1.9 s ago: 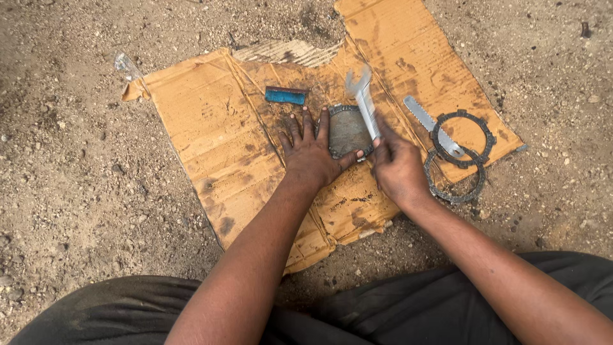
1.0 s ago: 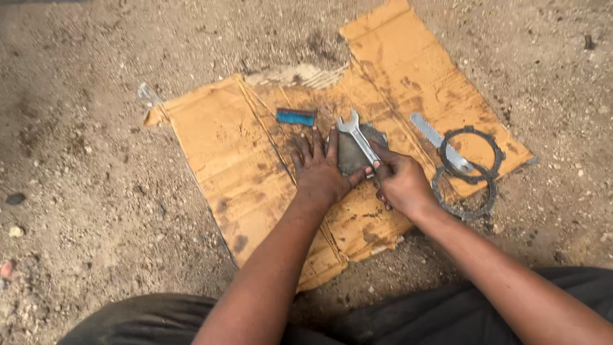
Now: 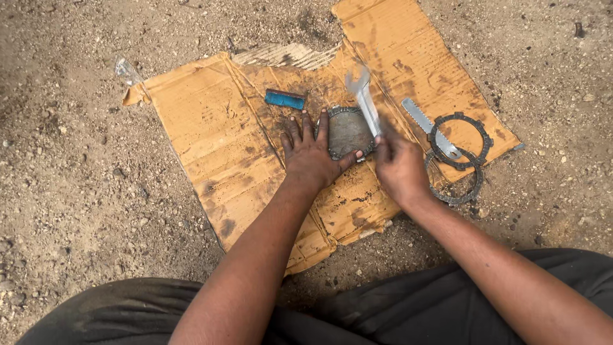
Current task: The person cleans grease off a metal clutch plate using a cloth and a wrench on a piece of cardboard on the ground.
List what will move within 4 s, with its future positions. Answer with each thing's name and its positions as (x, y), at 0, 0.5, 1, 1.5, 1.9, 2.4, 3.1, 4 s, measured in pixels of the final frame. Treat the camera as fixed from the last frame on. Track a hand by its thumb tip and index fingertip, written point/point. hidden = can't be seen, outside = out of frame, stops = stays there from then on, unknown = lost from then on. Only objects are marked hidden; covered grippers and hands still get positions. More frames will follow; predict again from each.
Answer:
silver open-end wrench: (369, 113) (381, 104) (400, 96) (367, 131) (389, 90) (380, 101) (441, 85) (363, 137)
right hand: (376, 141)/(380, 116) (383, 140)/(382, 151) (397, 117)/(388, 135) (370, 145)/(364, 152) (382, 132)/(376, 140) (380, 130)/(372, 146) (430, 100)/(417, 101) (369, 156)/(368, 127)

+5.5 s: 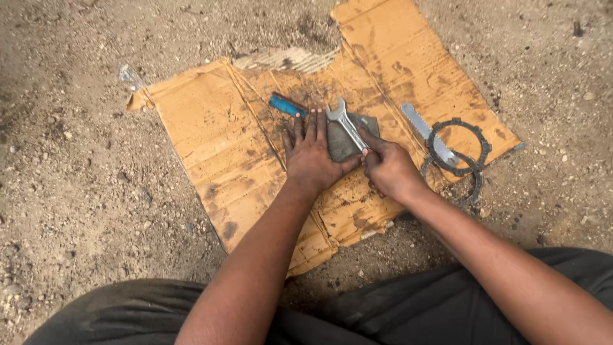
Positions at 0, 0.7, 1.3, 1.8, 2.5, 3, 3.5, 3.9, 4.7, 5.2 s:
silver open-end wrench: (356, 138) (359, 138) (355, 150) (360, 147) (373, 120) (361, 152) (388, 89) (398, 114) (458, 108) (450, 119)
toothed clutch plate ring: (343, 140) (343, 140) (343, 140) (343, 140) (343, 140) (343, 140) (343, 140) (343, 140) (358, 157) (353, 153)
left hand: (366, 161)/(321, 112) (365, 161)/(318, 110) (365, 162)/(317, 112) (365, 161)/(317, 114) (363, 163)/(318, 113) (365, 160)/(316, 112) (367, 162)/(319, 111) (365, 163)/(317, 112) (360, 176)/(326, 112) (357, 179)/(325, 122)
right hand: (370, 148)/(363, 122) (367, 156)/(364, 132) (366, 165)/(368, 134) (368, 148)/(365, 165) (375, 139)/(368, 154) (374, 145)/(369, 160) (380, 131)/(373, 151) (377, 135)/(371, 145) (423, 144)/(438, 138) (417, 141)/(428, 129)

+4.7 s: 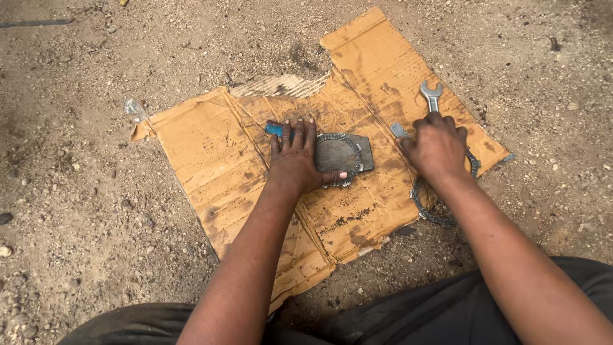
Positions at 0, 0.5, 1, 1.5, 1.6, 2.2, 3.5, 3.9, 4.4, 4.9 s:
silver open-end wrench: (434, 111) (426, 122) stops
toothed clutch plate ring: (336, 160) (332, 156) (333, 157) (332, 157) (332, 159) (324, 149) (305, 145) (298, 148) (307, 141) (313, 147)
serrated steel blade: (399, 131) (397, 131) (400, 140) (332, 127) (326, 130) (313, 125) (343, 148) (329, 152) (349, 146) (360, 144)
left hand: (345, 180)/(309, 120) (343, 183)/(309, 130) (344, 187)/(310, 129) (352, 172)/(309, 128) (351, 171)/(308, 128) (346, 184)/(318, 129) (332, 181)/(308, 126) (342, 175)/(310, 127) (340, 174)/(309, 126) (349, 173)/(311, 128)
right hand: (405, 147)/(419, 141) (400, 144)/(410, 133) (399, 146)/(405, 143) (352, 126)/(355, 125) (344, 131)/(350, 129) (333, 136)/(345, 135) (336, 128)/(340, 133) (329, 128)/(334, 132) (332, 125)/(340, 134) (330, 121)/(342, 132)

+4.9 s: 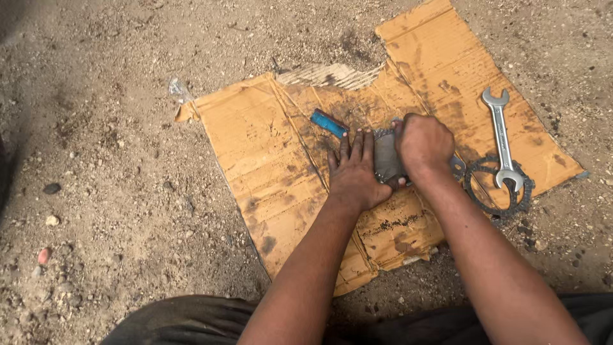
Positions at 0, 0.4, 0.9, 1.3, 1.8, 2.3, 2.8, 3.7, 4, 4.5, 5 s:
toothed clutch plate ring: (387, 157) (378, 154) (384, 163) (384, 168) (401, 164) (388, 163) (388, 133) stops
serrated steel blade: (456, 164) (440, 168) (470, 163) (511, 142) stops
blue abrasive cloth: (329, 124) (329, 124) (329, 124) (329, 124) (415, 90) (441, 140) (441, 150) (419, 170) (412, 174) (400, 172) (413, 165)
left hand: (408, 183)/(369, 131) (407, 183)/(368, 130) (400, 185)/(365, 133) (409, 185)/(373, 137) (395, 192)/(386, 136) (359, 149)/(370, 135) (440, 130)/(433, 122) (439, 121)/(430, 141) (428, 134)/(421, 143) (405, 136)/(402, 148) (428, 126)/(433, 138)
right hand: (390, 126)/(400, 138) (395, 127)/(401, 134) (407, 127)/(420, 132) (349, 136)/(354, 107) (424, 97)/(418, 91) (444, 145)/(438, 142) (439, 136)/(440, 138) (438, 140)/(441, 147) (429, 147)/(432, 158) (413, 158)/(414, 152) (425, 145)/(426, 149)

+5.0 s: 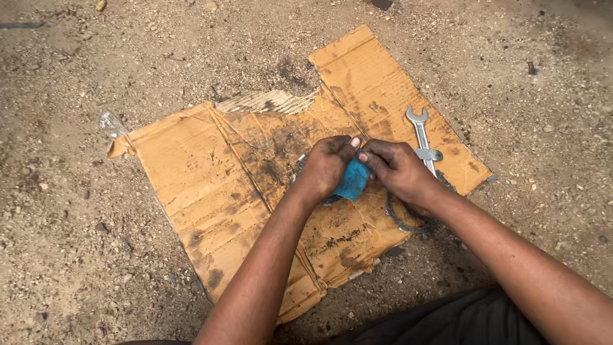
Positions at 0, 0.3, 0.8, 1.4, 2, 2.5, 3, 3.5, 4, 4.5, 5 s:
blue abrasive cloth: (352, 178) (351, 183) (379, 135) (361, 159) (371, 157) (363, 184) (364, 168) (353, 170) (359, 188) (368, 197) (354, 201)
left hand: (358, 143)/(365, 152) (373, 147)/(367, 158) (374, 138)/(371, 132) (369, 135)/(365, 142) (372, 140)/(360, 165) (364, 136)/(363, 163) (365, 142)/(365, 154) (348, 140)/(341, 148) (366, 151)/(358, 170) (368, 150)/(374, 169) (360, 150)/(372, 166)
right hand: (358, 160)/(360, 163) (356, 170)/(358, 179) (392, 130)/(374, 142) (369, 149)/(365, 152) (369, 174)/(377, 185) (361, 168)/(375, 178) (386, 142)/(375, 166) (397, 142)/(388, 129) (364, 164)/(363, 175) (374, 171)/(379, 175) (366, 178)/(374, 180)

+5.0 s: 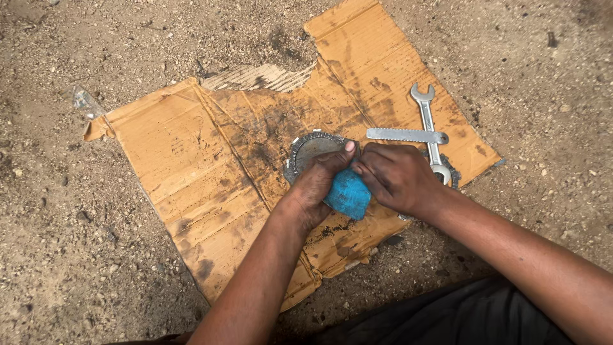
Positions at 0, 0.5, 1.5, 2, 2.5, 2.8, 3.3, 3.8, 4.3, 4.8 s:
toothed clutch plate ring: (314, 155) (314, 155) (314, 155) (314, 155) (326, 170) (324, 172) (312, 171) (301, 166) (291, 170) (287, 161)
blue abrasive cloth: (349, 194) (359, 158) (364, 169) (333, 151) (369, 137) (343, 146) (340, 147) (349, 155) (340, 156) (335, 158)
left hand: (355, 139)/(367, 156) (354, 142)/(354, 147) (351, 135)/(356, 149) (328, 138)/(326, 138) (341, 163)/(304, 127) (345, 185)/(315, 127) (342, 189)/(318, 127) (336, 192)/(321, 125) stops
right hand: (362, 169)/(370, 171) (364, 146)/(364, 136) (366, 160)/(356, 153) (392, 140)/(399, 110) (371, 141)/(366, 119) (343, 158)/(334, 138) (357, 165)/(331, 144) (370, 173)/(331, 154) (357, 171)/(330, 152) (350, 174)/(347, 156)

